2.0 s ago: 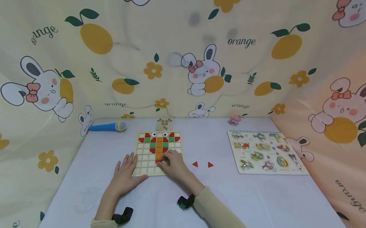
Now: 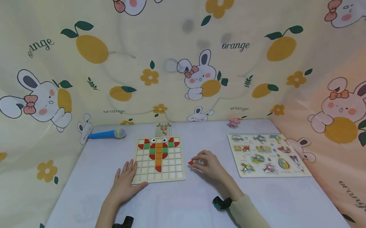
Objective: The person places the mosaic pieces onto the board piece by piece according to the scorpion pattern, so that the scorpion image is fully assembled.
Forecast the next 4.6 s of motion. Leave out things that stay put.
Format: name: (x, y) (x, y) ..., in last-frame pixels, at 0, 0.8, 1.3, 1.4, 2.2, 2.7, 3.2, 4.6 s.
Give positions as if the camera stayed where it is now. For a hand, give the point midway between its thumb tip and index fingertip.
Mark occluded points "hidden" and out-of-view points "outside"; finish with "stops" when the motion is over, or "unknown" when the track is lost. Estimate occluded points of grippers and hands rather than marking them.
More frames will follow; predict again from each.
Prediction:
red triangle mosaic piece: (191, 163) (165, 169) stops
red triangle mosaic piece: (210, 169) (210, 169) (210, 169) (210, 169) (210, 169) (210, 169) (209, 168) (164, 173)
right hand: (195, 164) (168, 169) (168, 169) (168, 169) (190, 159) (214, 169) (211, 168) (168, 174)

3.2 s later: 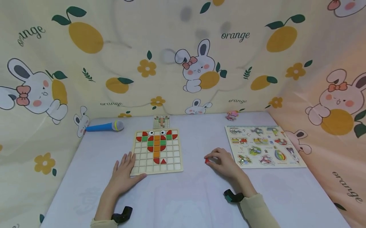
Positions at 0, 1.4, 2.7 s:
red triangle mosaic piece: (207, 161) (162, 166) (160, 167)
right hand: (209, 161) (166, 167) (166, 166)

